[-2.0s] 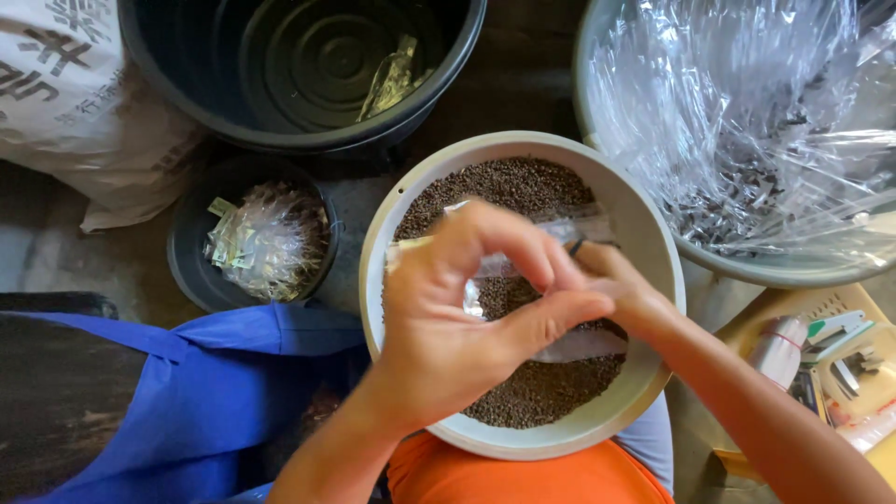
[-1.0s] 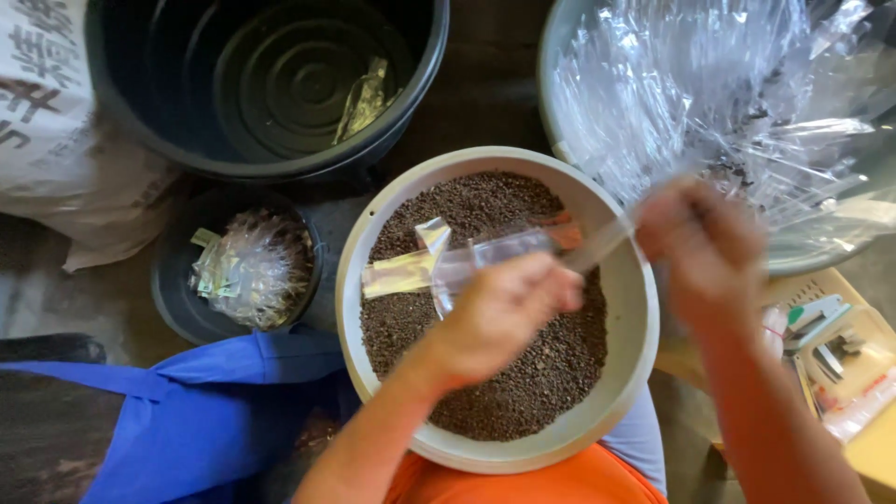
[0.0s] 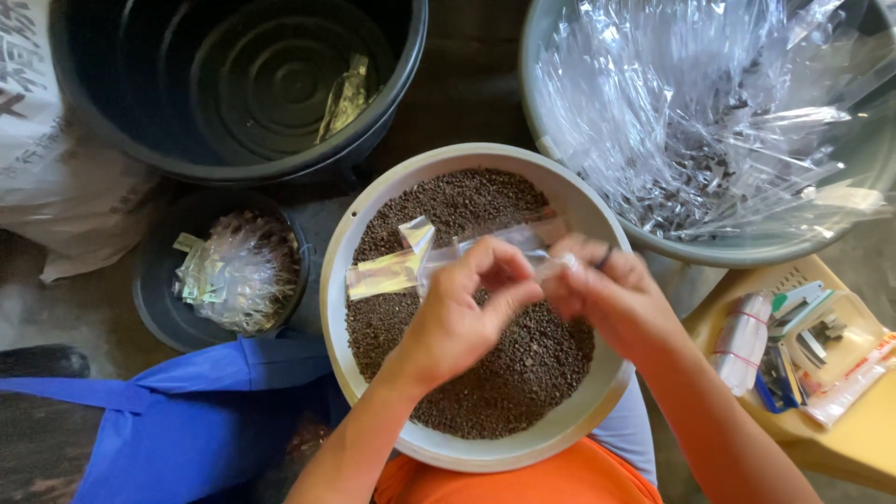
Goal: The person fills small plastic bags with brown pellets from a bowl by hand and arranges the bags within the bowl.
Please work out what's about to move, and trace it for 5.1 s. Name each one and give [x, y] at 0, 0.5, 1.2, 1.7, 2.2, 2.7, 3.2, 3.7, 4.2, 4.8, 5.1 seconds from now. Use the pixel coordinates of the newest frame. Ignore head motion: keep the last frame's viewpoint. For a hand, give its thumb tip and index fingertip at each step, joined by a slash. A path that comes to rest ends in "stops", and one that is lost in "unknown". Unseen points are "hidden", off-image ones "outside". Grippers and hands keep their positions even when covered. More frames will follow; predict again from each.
small dark blue spoon: [602, 258] [606, 306] [652, 239] [649, 247] [644, 258] [744, 198] [586, 234] [601, 293] [619, 309] [628, 252] [616, 261]
narrow clear plastic bag: [549, 266] [485, 205] hidden hidden hidden hidden hidden hidden hidden hidden hidden
narrow clear plastic bag: hidden hidden [546, 235] [511, 377] [556, 319] [605, 242] [568, 237] [540, 300] [488, 211] hidden hidden
narrow clear plastic bag: hidden hidden hidden hidden hidden hidden hidden hidden hidden [526, 243] [566, 387]
left hand: [542, 293]/[534, 276] [402, 117]/[409, 115] [553, 251]/[558, 242] [525, 405]/[438, 357] [576, 348]/[553, 277] [547, 280]/[545, 300] [543, 274]/[567, 284] [541, 279]/[539, 271] [410, 153]/[409, 148] [531, 266]/[535, 260] [629, 422]/[586, 397]
right hand: [570, 267]/[570, 281] [564, 301]/[562, 297] [677, 207]/[640, 232] [535, 302]/[536, 299] [648, 251]/[623, 262] [705, 185]/[710, 196] [564, 234]/[558, 247] [566, 302]/[563, 332] [586, 294]/[582, 296] [634, 222]/[608, 234] [505, 297]/[487, 254]

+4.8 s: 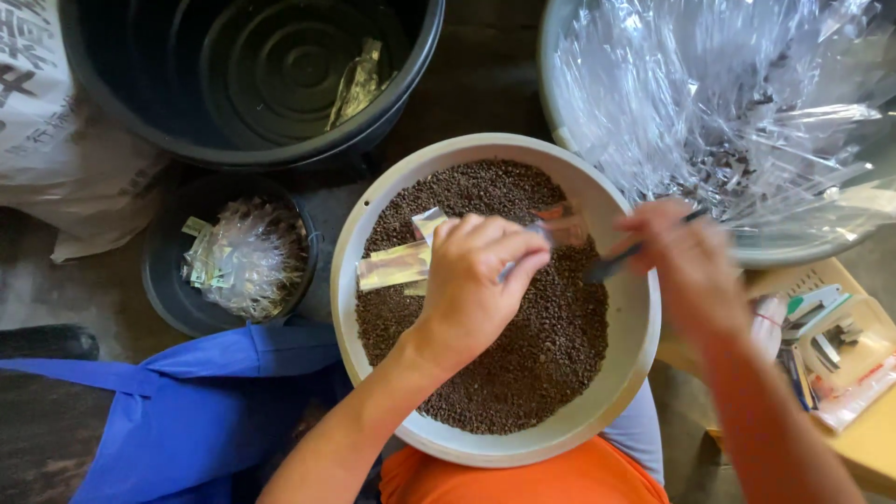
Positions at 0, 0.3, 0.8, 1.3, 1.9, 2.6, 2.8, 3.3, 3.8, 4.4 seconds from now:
small dark blue spoon: [641, 246] [629, 255] [603, 273] [587, 311] [567, 357] [598, 295] [585, 285] [769, 210] hidden hidden
narrow clear plastic bag: [539, 234] [590, 377] [469, 356] [576, 254] [515, 272] [538, 304] [549, 266] hidden hidden hidden
left hand: [544, 257]/[548, 251] [653, 415]/[614, 387] [566, 362]/[550, 338] [597, 279]/[572, 254] [516, 255]/[531, 233] [549, 279]/[552, 278] [556, 240]/[553, 249] [472, 163]/[462, 134] [467, 180]/[461, 170] [476, 170]/[470, 152]
right hand: [649, 216]/[621, 228] [515, 288]/[498, 244] [612, 243]/[594, 273] [529, 341]/[520, 327] [546, 357]/[533, 348] [565, 312]/[564, 318] [553, 277]/[545, 272] [747, 196]/[755, 197] [584, 201]/[592, 178] [631, 172]/[648, 140]

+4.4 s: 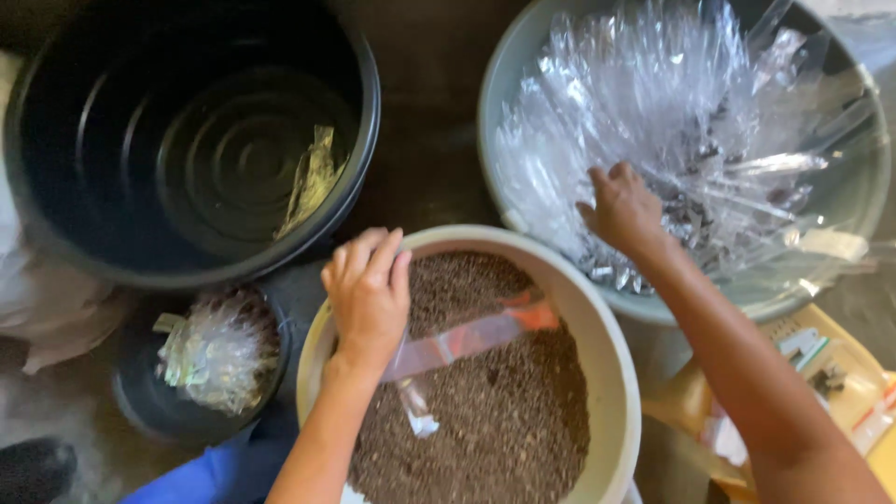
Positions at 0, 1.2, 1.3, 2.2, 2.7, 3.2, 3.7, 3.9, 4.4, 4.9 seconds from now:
small dark blue spoon: hidden [603, 283] [627, 281] [607, 341] [591, 389] [695, 322] outside [534, 457] [563, 354] [530, 407]
narrow clear plastic bag: hidden [415, 353] [416, 358] outside [458, 470] [551, 377] [457, 429] [515, 381] [507, 381] [460, 386]
left hand: [409, 252]/[401, 233] [540, 344]/[542, 344] [536, 338]/[536, 335] outside [496, 487]/[473, 459] [483, 448]/[497, 464] [432, 366]/[445, 334] [479, 395]/[503, 378] [502, 433]/[502, 408] [449, 363]/[453, 367]
right hand: [582, 211]/[595, 177] [567, 271]/[577, 248] [602, 272]/[590, 263] [513, 363]/[506, 380] [584, 403]/[573, 415] [643, 316]/[649, 319] [525, 485]/[467, 482] [543, 385]/[523, 354] [525, 371]/[519, 354] [486, 392]/[476, 385]

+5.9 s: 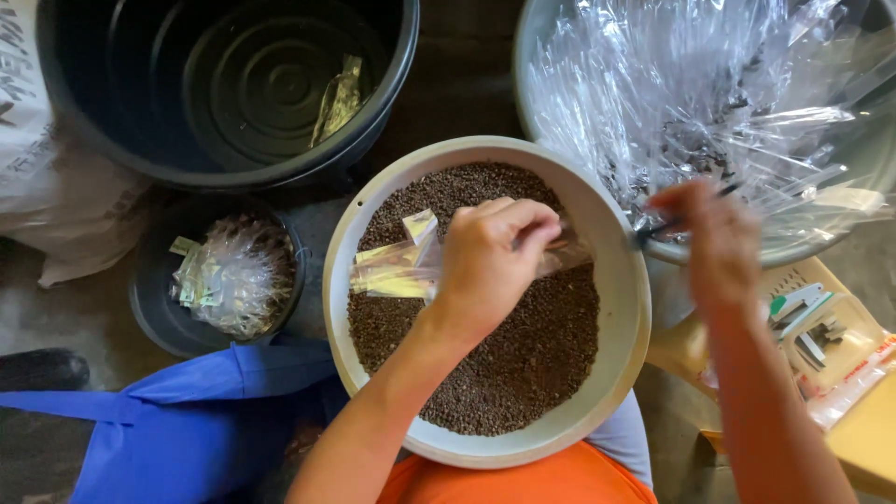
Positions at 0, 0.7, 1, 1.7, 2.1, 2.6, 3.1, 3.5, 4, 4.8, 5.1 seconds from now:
small dark blue spoon: [679, 218] [570, 264] [698, 215] [560, 369] [556, 268] [652, 225] [717, 196] [599, 254] [534, 274] [742, 203] [566, 352]
narrow clear plastic bag: [557, 252] [541, 368] [550, 330] [496, 281] [509, 261] [557, 281] hidden hidden hidden hidden hidden
narrow clear plastic bag: hidden hidden hidden hidden hidden hidden [470, 279] [441, 276] [478, 385] [588, 253] [510, 266]
left hand: [552, 228]/[557, 223] [535, 358]/[513, 342] [561, 298]/[548, 263] [501, 253]/[509, 224] [509, 245]/[511, 229] [548, 239]/[560, 241] [574, 263]/[584, 250] [573, 256]/[585, 241] [513, 360]/[476, 345] [528, 274]/[534, 281] [502, 265]/[517, 228]
right hand: [703, 186]/[662, 199] [576, 239]/[556, 260] [704, 209]/[688, 210] [522, 370]/[519, 360] [524, 284]/[526, 276] [568, 264]/[558, 257] [700, 193]/[710, 177] [580, 261]/[559, 222] [528, 266]/[522, 292] [692, 193]/[692, 212] [539, 350]/[540, 357]

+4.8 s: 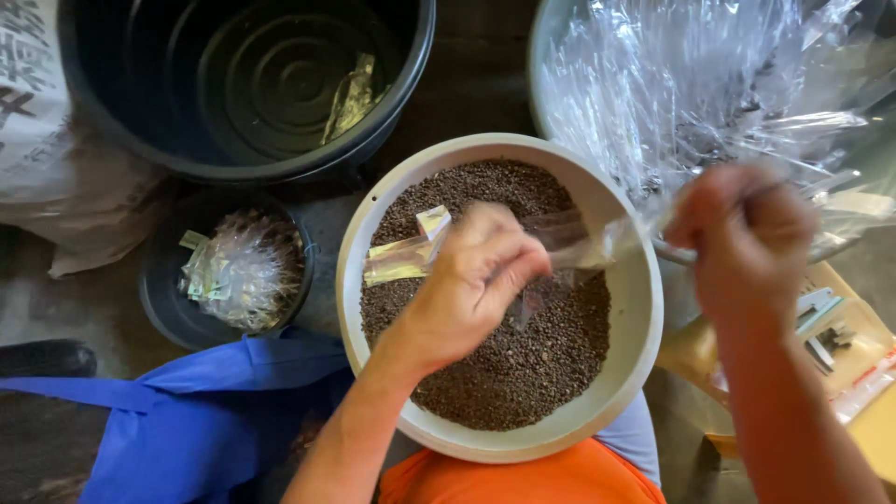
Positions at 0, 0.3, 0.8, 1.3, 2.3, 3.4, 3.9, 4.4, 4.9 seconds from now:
small dark blue spoon: [756, 196] [580, 342] [617, 241] [615, 312] [556, 238] [783, 170] [599, 226] [613, 292] [698, 235]
narrow clear plastic bag: [602, 245] [523, 257] [564, 261] [496, 207] hidden hidden hidden hidden hidden
narrow clear plastic bag: hidden hidden hidden hidden [580, 310] [621, 226] [577, 236] [551, 295] [526, 74]
left hand: [542, 265]/[548, 271] [514, 257]/[531, 221] [564, 289]/[560, 262] [439, 134]/[432, 130] [570, 339]/[533, 313] [557, 266]/[561, 286] [551, 270]/[584, 263] [559, 271]/[562, 267] [505, 138]/[502, 112]
right hand: [705, 186]/[706, 204] [553, 340]/[553, 347] [570, 257]/[571, 251] [569, 299]/[566, 303] [557, 264]/[535, 262] [731, 168]/[729, 182] [582, 229]/[574, 235] [574, 299]/[579, 332] [667, 219]/[665, 228]

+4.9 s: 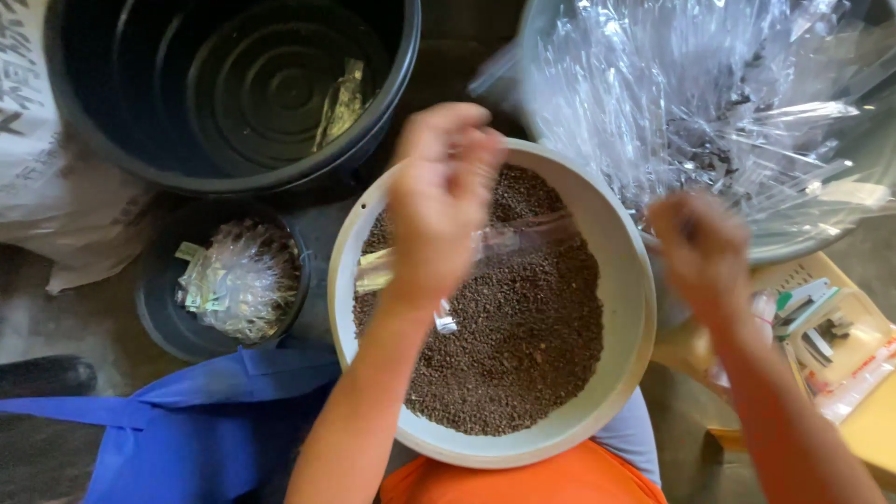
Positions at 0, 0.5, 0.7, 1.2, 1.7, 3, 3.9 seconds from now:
small dark blue spoon: [687, 228] [645, 237] [618, 241] [552, 251] [672, 200] [541, 241] hidden
narrow clear plastic bag: hidden [454, 257] [464, 277] [505, 352] [532, 287] [544, 303] [519, 247]
left hand: [486, 138]/[482, 112] [568, 233]/[572, 227] [591, 269]/[601, 250] [527, 336]/[501, 322] [553, 270]/[547, 242] [538, 328]/[518, 292] [556, 253]/[530, 226]
right hand: [656, 213]/[655, 222] [652, 209]/[628, 215] [534, 285]/[523, 254] [553, 236]/[543, 258] [638, 222]/[615, 209] [531, 302]/[517, 233] [566, 285]/[554, 247]

